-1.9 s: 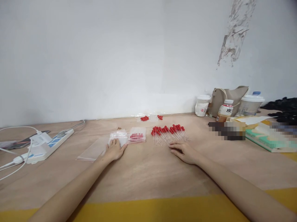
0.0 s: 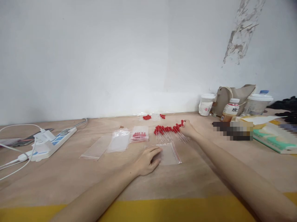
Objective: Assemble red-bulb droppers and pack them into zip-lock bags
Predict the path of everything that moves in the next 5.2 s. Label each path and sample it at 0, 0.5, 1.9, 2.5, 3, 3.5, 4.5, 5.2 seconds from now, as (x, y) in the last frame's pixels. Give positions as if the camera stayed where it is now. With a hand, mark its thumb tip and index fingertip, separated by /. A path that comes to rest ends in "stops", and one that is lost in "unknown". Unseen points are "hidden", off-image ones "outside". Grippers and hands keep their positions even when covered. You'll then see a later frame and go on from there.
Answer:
red-bulb dropper: (181, 126) (184, 138) (170, 153) (169, 154) (166, 157) (168, 156) stops
red-bulb dropper: hidden hidden hidden hidden hidden hidden (187, 139) (177, 151)
left hand: (160, 159)/(164, 150) (156, 157)/(159, 147) (160, 161)/(163, 151) (159, 161)/(162, 154) (158, 160)/(162, 153) (156, 161)/(160, 154) (156, 163)/(161, 156) (157, 163)/(161, 151)
right hand: (179, 129)/(182, 122) (181, 138)/(187, 132) (178, 152)/(177, 151) (175, 153)/(171, 155) (175, 146)/(177, 154) (177, 143)/(179, 140) (185, 136)/(188, 126) (181, 153)/(180, 151)

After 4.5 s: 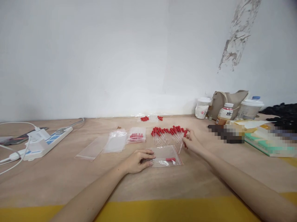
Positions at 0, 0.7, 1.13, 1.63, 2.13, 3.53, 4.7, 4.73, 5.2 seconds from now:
red-bulb dropper: (183, 141) (173, 152) (165, 155) (165, 156) (165, 155) hidden hidden hidden hidden
red-bulb dropper: hidden hidden hidden hidden (175, 135) (165, 152) (165, 155) stops
red-bulb dropper: hidden hidden hidden hidden hidden hidden (179, 134) (182, 135) (176, 145)
left hand: (152, 164)/(157, 157) (153, 164)/(157, 152) (153, 163)/(157, 155) (153, 163)/(157, 154) (153, 164)/(157, 154) (153, 163)/(157, 151) (152, 161)/(158, 155) (152, 161)/(158, 155) (152, 161)/(157, 151)
right hand: (181, 138)/(184, 129) (177, 155)/(176, 152) (178, 146)/(177, 145) (165, 136)/(165, 135) (171, 135)/(173, 129) (171, 150)/(171, 152) (177, 132)/(179, 125) (179, 133)/(182, 125) (180, 140)/(181, 139)

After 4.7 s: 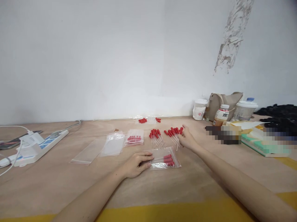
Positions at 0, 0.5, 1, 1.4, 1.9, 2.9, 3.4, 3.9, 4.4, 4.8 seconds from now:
red-bulb dropper: (180, 137) (174, 147) (163, 153) (161, 154) (160, 155) (161, 155) (162, 157) hidden hidden hidden
red-bulb dropper: hidden hidden hidden hidden hidden (179, 143) (178, 147) (167, 153) (161, 154) (161, 154)
right hand: (177, 135)/(179, 127) (178, 142)/(179, 141) (170, 150)/(167, 151) (173, 144)/(172, 145) (164, 136)/(165, 132) (178, 143)/(185, 139) (176, 145)/(180, 145) (172, 154)/(175, 147) (172, 146)/(172, 145) (168, 148)/(171, 152)

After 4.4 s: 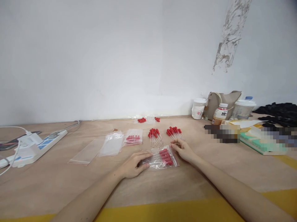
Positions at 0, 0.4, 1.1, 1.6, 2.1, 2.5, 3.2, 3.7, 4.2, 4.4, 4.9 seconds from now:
clear zip-lock bag: (161, 158) (161, 159) (154, 156) (137, 136) (139, 137) (137, 136) stops
clear zip-lock bag: hidden hidden (110, 142) (110, 142) (110, 142) (114, 142) (134, 140) (148, 149) (160, 157) stops
red-bulb dropper: hidden hidden hidden hidden hidden hidden hidden (172, 140) (172, 146) (171, 151) (167, 153)
left hand: (149, 165)/(154, 155) (149, 165)/(154, 155) (151, 150)/(154, 147) (142, 134)/(141, 128) (136, 133)/(133, 130) (119, 146)/(115, 146) (130, 152)/(136, 143) unknown
right hand: (171, 145)/(171, 144) (167, 148)/(170, 151) (166, 152)/(168, 153) (171, 149)/(172, 149) (170, 151)/(171, 151) (167, 153)/(169, 154) (160, 136)/(160, 135) (172, 136)/(174, 129) (172, 143)/(177, 140) (173, 153)/(176, 150) (167, 156)/(168, 157)

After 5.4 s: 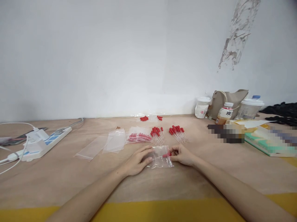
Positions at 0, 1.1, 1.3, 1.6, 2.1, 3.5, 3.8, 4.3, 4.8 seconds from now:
red-bulb dropper: hidden hidden hidden hidden hidden (169, 152) (163, 155) (162, 157) (162, 158)
left hand: (152, 159)/(156, 151) (151, 166)/(155, 158) (151, 166)/(155, 159) (151, 163)/(155, 160) (150, 163)/(156, 159) (150, 163)/(154, 151) (150, 163)/(154, 153) (150, 162)/(156, 158) (150, 162)/(156, 158)
right hand: (168, 160)/(168, 158) (173, 156)/(172, 158) (174, 149)/(172, 149) (168, 133)/(167, 132) (160, 133)/(161, 131) (173, 154)/(170, 151) (173, 153)/(168, 150) (179, 138)/(179, 138) (174, 133)/(177, 133)

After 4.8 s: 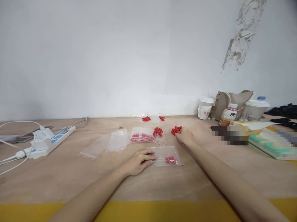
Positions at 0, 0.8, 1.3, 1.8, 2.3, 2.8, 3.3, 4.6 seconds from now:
red-bulb dropper: hidden (184, 142) (181, 144) (175, 150) (172, 153) (164, 154) (165, 156) (165, 156)
red-bulb dropper: hidden hidden hidden hidden hidden hidden (184, 132) (188, 142)
left hand: (153, 162)/(159, 158) (153, 162)/(159, 158) (153, 162)/(159, 156) (153, 162)/(157, 151) (153, 162)/(157, 151) (153, 162)/(158, 153) (153, 162)/(159, 156) (153, 162)/(159, 156)
right hand: (177, 134)/(179, 134) (181, 143)/(185, 132) (182, 141)/(185, 138) (178, 148)/(181, 147) (177, 153)/(180, 151) (177, 150)/(176, 149) (184, 134)/(184, 131) (185, 140)/(192, 134)

